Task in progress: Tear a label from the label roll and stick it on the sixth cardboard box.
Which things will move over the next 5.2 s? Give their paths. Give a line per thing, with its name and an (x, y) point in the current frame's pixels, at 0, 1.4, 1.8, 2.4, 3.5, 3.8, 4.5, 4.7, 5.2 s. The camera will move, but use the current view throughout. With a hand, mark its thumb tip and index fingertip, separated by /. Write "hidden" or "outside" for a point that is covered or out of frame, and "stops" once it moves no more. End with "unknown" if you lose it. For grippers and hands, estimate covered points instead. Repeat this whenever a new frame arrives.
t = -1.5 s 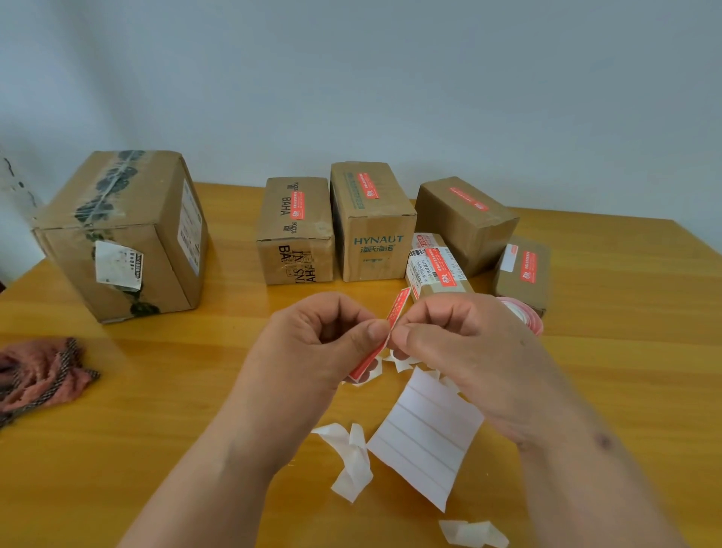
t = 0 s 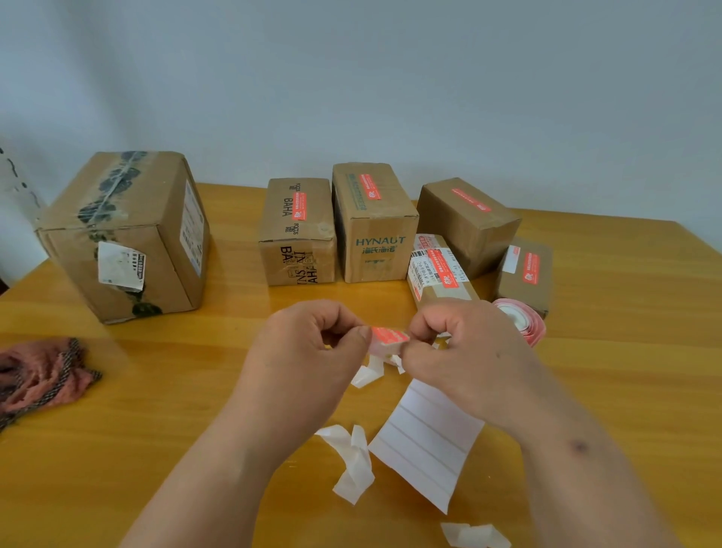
large cardboard box with green-patterned tape: (128, 233) (128, 233) (128, 233) (128, 233) (188, 229) (215, 245) (277, 280) (302, 298) (304, 298)
red label sticker: (388, 337) (336, 322) (324, 318) (242, 250) (305, 211) (317, 192) (361, 193) (377, 201) (300, 241)
left hand: (372, 325)/(373, 349) (315, 320)/(334, 309) (286, 290)/(303, 278) (172, 251)/(134, 214) (244, 313)/(247, 284) (294, 300)/(301, 281) (189, 228)/(165, 207) (217, 255)/(202, 222) (245, 228)/(264, 212)
right hand: (387, 346)/(408, 359) (353, 320)/(344, 299) (318, 284)/(317, 292) (260, 242)/(241, 243) (270, 223)/(311, 180) (281, 206)/(323, 162) (319, 233)/(353, 163) (353, 226)/(379, 174) (322, 212)/(305, 201)

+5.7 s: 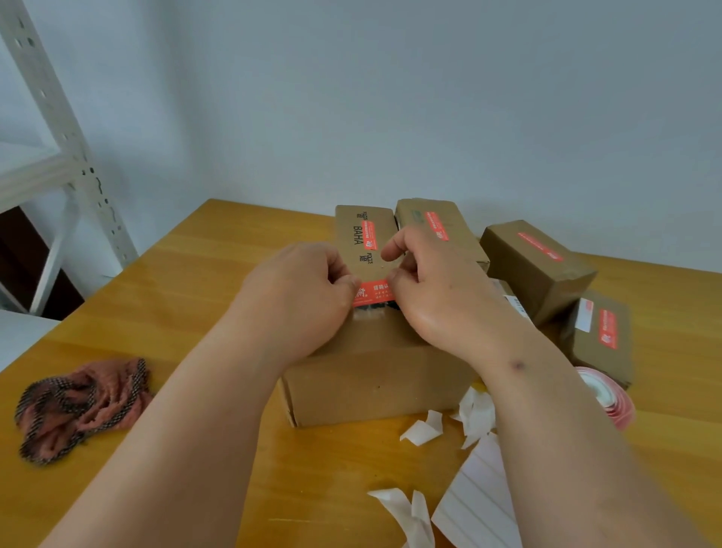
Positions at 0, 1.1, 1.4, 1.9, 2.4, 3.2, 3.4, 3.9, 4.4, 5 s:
large cardboard box with green-patterned tape: (372, 356) (372, 356) (372, 356) (372, 356) (372, 356) (383, 350) (372, 352) (363, 348) (413, 393) (413, 393)
red label sticker: (373, 293) (383, 299) (384, 299) (384, 298) (382, 299) (384, 302) (368, 402) hidden hidden hidden
sheet of red labels with white backing: (476, 501) (476, 501) (476, 501) (476, 501) (476, 501) (476, 501) (476, 501) (476, 501) (476, 501) (489, 486)
left hand: (354, 268)/(348, 288) (340, 276)/(348, 274) (382, 278)/(351, 272) (331, 281)/(348, 266) (328, 282)/(344, 260) (299, 268)/(307, 280) (230, 259)/(240, 278) (216, 272)/(251, 292) (378, 328)/(381, 325) (466, 453)/(485, 439)
right hand: (390, 266)/(377, 253) (423, 270)/(424, 234) (384, 284)/(404, 248) (422, 264)/(420, 241) (424, 277)/(420, 254) (450, 275)/(455, 259) (501, 236)/(469, 285) (471, 266)/(447, 311) (470, 337)/(484, 351) (507, 436)/(492, 431)

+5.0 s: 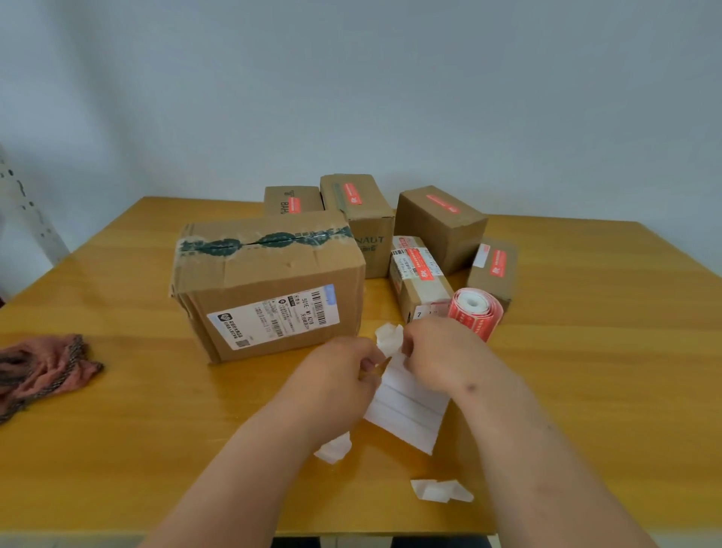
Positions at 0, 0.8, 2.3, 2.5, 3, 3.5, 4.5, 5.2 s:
sheet of red labels with white backing: (408, 401) (398, 338) (376, 357) (375, 358) (373, 357) (382, 352) (377, 335) (387, 334)
left hand: (373, 363)/(389, 352) (390, 310)/(380, 313) (382, 308)/(377, 326) (375, 310)/(374, 328) (372, 308)/(371, 327) (377, 300)/(374, 326) (374, 298)/(374, 315) (372, 300)/(372, 315)
right hand: (413, 352)/(403, 352) (388, 307)/(380, 300) (367, 316)/(383, 324) (367, 316)/(382, 326) (367, 315)/(382, 327) (371, 320)/(394, 332) (371, 320)/(392, 331) (363, 329)/(378, 328)

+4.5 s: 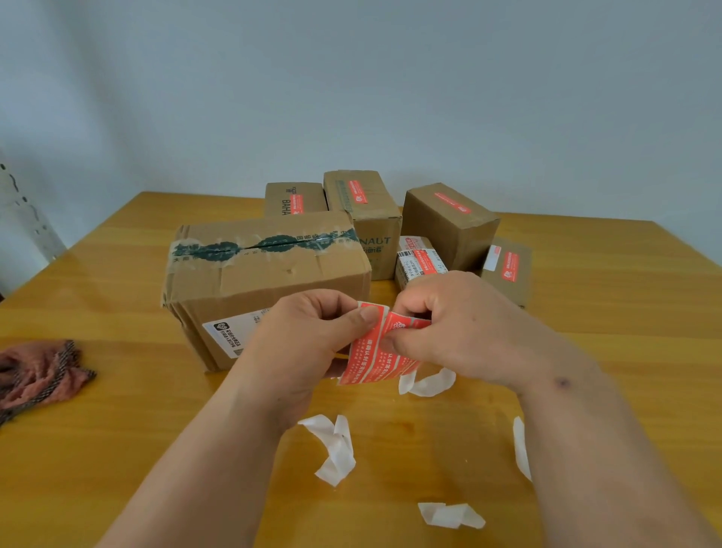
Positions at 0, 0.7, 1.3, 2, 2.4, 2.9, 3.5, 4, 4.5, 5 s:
sheet of red labels with white backing: (384, 348) (394, 348) (402, 347) (407, 340) (408, 346) (424, 341) (412, 403) stops
red label sticker: hidden (366, 336) (370, 332) (369, 324) (361, 324) (357, 314) (363, 319) (373, 333) (385, 311) (361, 297)
left hand: (381, 310)/(380, 328) (379, 312)/(378, 327) (390, 310)/(385, 325) (380, 301)/(370, 315) (370, 302)/(363, 318) (357, 303)/(355, 314) (370, 303)/(368, 309) (387, 300)/(364, 301) (392, 298)/(403, 314) (329, 275)/(346, 290)
right hand: (377, 332)/(399, 345) (368, 343)/(385, 342) (373, 345)/(389, 341) (369, 344)/(393, 324) (369, 346)/(396, 328) (391, 336)/(413, 318) (393, 302)/(401, 259) (398, 288)/(401, 308) (392, 296)/(382, 313) (411, 318)/(419, 334)

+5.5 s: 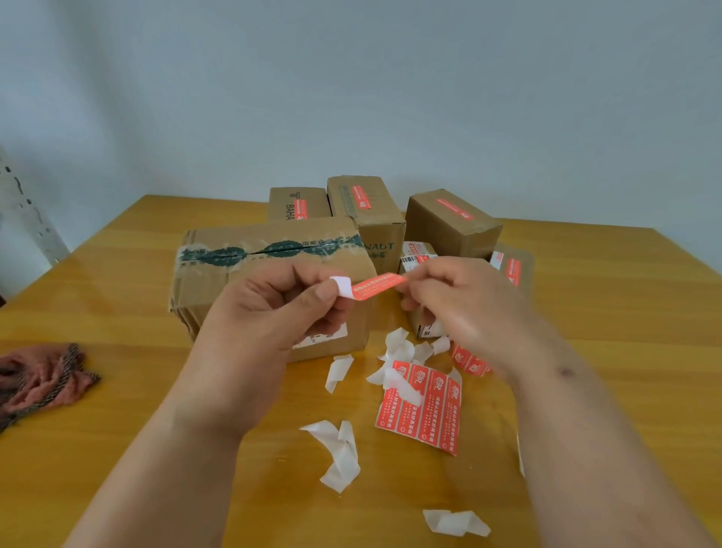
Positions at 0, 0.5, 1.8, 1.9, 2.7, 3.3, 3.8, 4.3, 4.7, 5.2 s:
large cardboard box with green-patterned tape: (274, 277) (274, 277) (274, 277) (274, 277) (274, 277) (274, 277) (274, 277) (274, 277) (272, 287) (222, 267)
red label sticker: (368, 287) (359, 283) (271, 243) (271, 245) (275, 245) (277, 250) (282, 249) (278, 251) (267, 245) (216, 214)
left hand: (343, 290)/(352, 290) (311, 292)/(343, 296) (240, 237)/(254, 222) (238, 235)/(252, 221) (236, 233)/(249, 216) (232, 236)/(239, 219) (231, 226)/(236, 215) (232, 234)/(236, 212) (271, 260)/(237, 228) (171, 235)/(172, 221)
right hand: (410, 277)/(392, 294) (372, 265)/(372, 275) (293, 226)/(293, 202) (295, 227)/(290, 206) (298, 234)/(288, 214) (311, 225)/(307, 198) (320, 214)/(326, 210) (302, 220)/(320, 212) (280, 257)/(321, 209) (235, 270)/(256, 221)

